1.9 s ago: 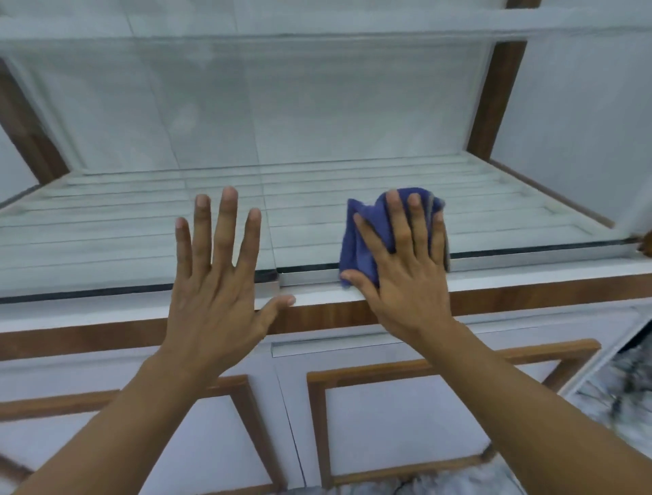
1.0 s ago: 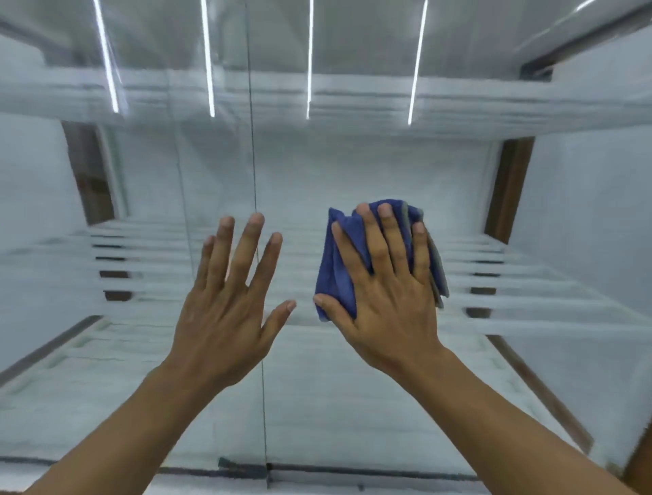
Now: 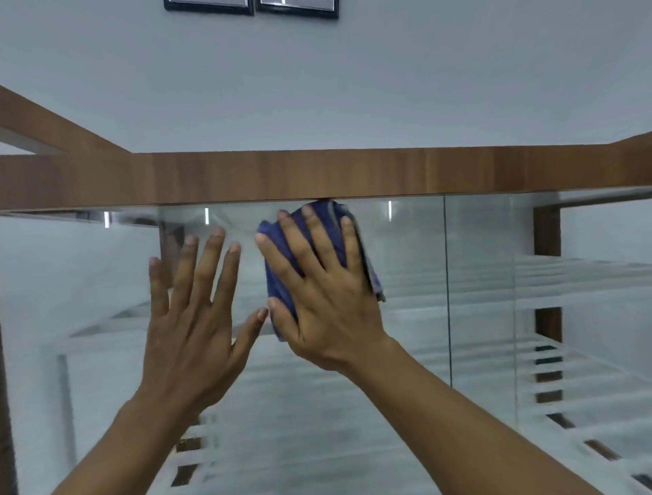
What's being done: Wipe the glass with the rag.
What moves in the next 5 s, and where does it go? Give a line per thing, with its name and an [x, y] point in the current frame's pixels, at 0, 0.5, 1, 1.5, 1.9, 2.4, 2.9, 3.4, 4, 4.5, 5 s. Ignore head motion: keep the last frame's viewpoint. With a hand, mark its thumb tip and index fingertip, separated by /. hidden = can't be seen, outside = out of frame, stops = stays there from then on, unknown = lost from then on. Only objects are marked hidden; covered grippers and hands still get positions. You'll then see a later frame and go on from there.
blue cleaning rag: [320, 263] [315, 254] [371, 262] [313, 320] [393, 346] [411, 414] outside [302, 295] [87, 273] [121, 270] [152, 289]
left hand: [261, 306]/[232, 244] [256, 303]/[231, 244] [252, 306]/[233, 246] [268, 378]/[242, 321] [265, 408]/[238, 352] [251, 462]/[222, 404] outside/[259, 448] [149, 365]/[138, 295] [15, 324]/outside outside outside
right hand: [272, 290]/[271, 228] [259, 277]/[271, 215] [318, 277]/[335, 220] [270, 355]/[269, 299] [343, 358]/[362, 307] [354, 418]/[384, 368] outside/[348, 458] [245, 313]/[266, 251] [34, 313]/[35, 249] [69, 300]/[93, 235] [101, 320]/[117, 257]

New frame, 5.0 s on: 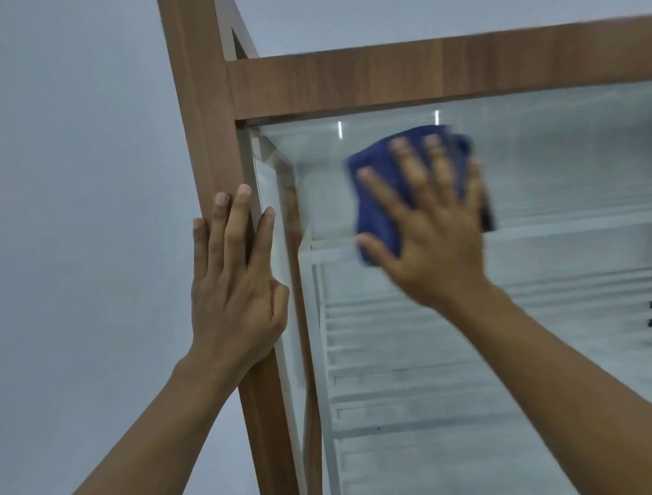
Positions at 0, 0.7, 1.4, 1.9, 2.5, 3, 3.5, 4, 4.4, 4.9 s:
blue cleaning rag: [420, 192] [445, 325] [355, 423] [382, 415] [495, 436] outside outside outside outside outside
left hand: [266, 277]/[261, 198] [279, 351]/[275, 303] [290, 433]/[286, 394] [336, 443]/[317, 401] [482, 488]/[446, 441] outside/[467, 484] outside outside outside outside
right hand: [363, 227]/[375, 164] [381, 325]/[418, 282] [323, 457]/[317, 410] [349, 453]/[346, 405] [471, 468]/[464, 429] outside/[507, 484] outside outside outside outside/[557, 491]

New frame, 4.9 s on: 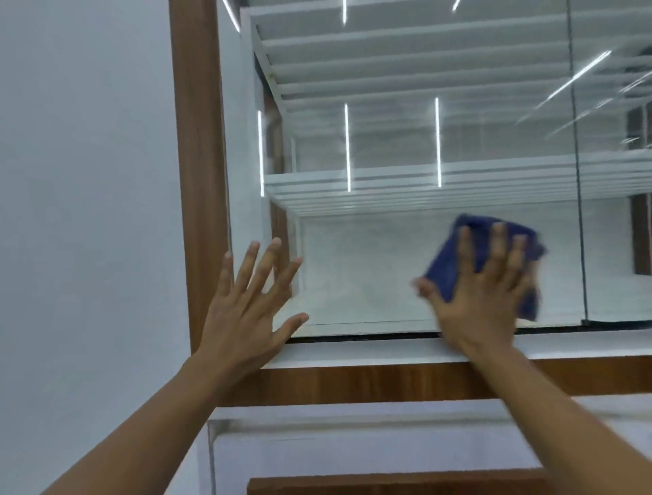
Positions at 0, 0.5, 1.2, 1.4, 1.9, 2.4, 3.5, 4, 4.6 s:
blue cleaning rag: [483, 267] [332, 305] [294, 204] [399, 183] [406, 105] outside outside outside outside
left hand: [306, 311]/[296, 256] [228, 306]/[221, 255] [230, 235]/[216, 186] [234, 237]/[222, 187] [248, 204]/[242, 160] [226, 1]/outside outside outside [236, 50]/[242, 19]
right hand: [416, 277]/[465, 228] [285, 323]/[315, 270] [259, 232]/[273, 177] [348, 179]/[401, 144] [354, 112]/[400, 68] outside outside outside [228, 26]/outside

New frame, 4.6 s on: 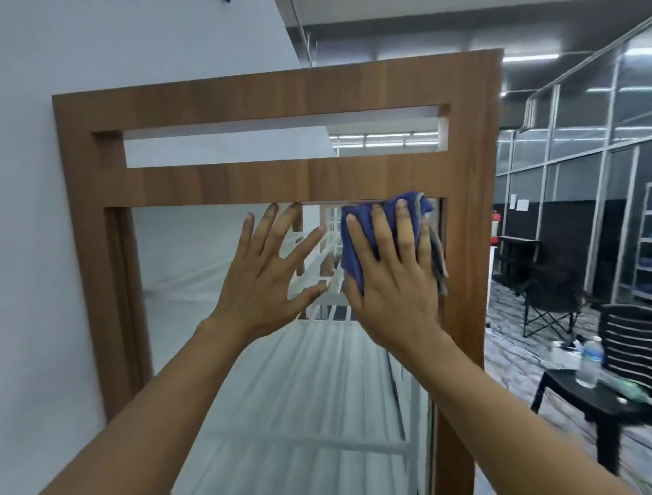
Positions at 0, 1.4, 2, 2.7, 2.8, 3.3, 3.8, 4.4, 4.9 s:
blue cleaning rag: [392, 247] [394, 291] [333, 361] [369, 396] [375, 399] [330, 438] [283, 378] [201, 252] [170, 250]
left hand: [323, 279]/[316, 224] [235, 305]/[224, 258] [246, 373]/[239, 325] [249, 407]/[244, 362] [246, 411]/[242, 366] [248, 437]/[244, 395] [242, 375]/[241, 332] [128, 271]/[122, 230] [119, 276]/[112, 236]
right hand: [350, 263]/[365, 210] [357, 287]/[384, 246] [298, 355]/[317, 321] [335, 394]/[355, 352] [338, 392]/[369, 353] [294, 436]/[311, 399] [259, 396]/[251, 351] [168, 270]/[168, 222] [140, 269]/[138, 222]

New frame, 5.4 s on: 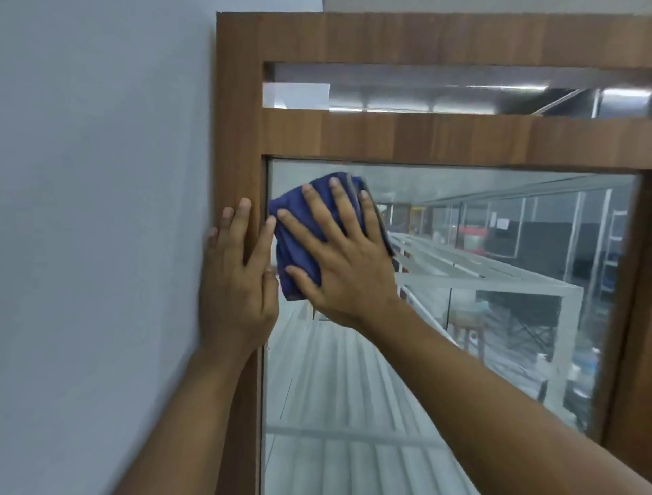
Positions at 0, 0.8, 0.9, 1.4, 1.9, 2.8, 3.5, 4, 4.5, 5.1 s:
blue cleaning rag: [330, 235] [470, 362] [366, 355] [355, 443] outside outside outside [491, 380] [558, 236] [527, 413]
left hand: [260, 261]/[263, 212] [274, 368]/[280, 326] [273, 388]/[277, 344] [266, 474]/[270, 434] outside outside outside [423, 385]/[428, 337] [410, 265]/[418, 213] [328, 432]/[324, 384]
right hand: [294, 261]/[295, 204] [420, 358]/[456, 312] [321, 373]/[334, 323] [310, 458]/[325, 411] outside/[302, 472] outside outside/[480, 478] [445, 401]/[462, 341] [494, 257]/[518, 194] [470, 407]/[504, 362]

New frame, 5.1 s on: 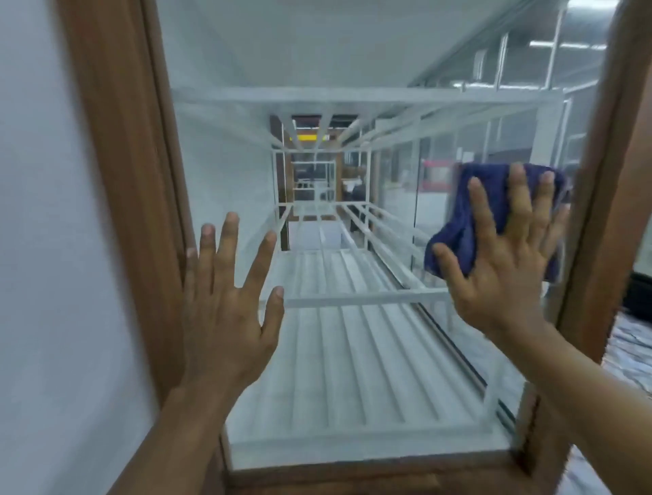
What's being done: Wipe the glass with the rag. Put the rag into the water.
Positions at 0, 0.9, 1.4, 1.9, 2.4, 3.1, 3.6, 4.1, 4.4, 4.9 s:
blue cleaning rag: [499, 223] [310, 363] [267, 433] [365, 453] outside outside outside outside outside [579, 270]
left hand: [274, 284]/[263, 229] [222, 404]/[211, 360] [211, 482]/[216, 435] outside/[273, 449] outside/[396, 474] outside outside outside/[644, 330] [610, 313]/[595, 302] [545, 273]/[534, 267]
right hand: [436, 234]/[473, 175] [269, 393]/[273, 339] [227, 468]/[234, 416] [339, 474]/[339, 437] [535, 482]/[535, 491] outside outside outside outside/[648, 306] [575, 273]/[568, 267]

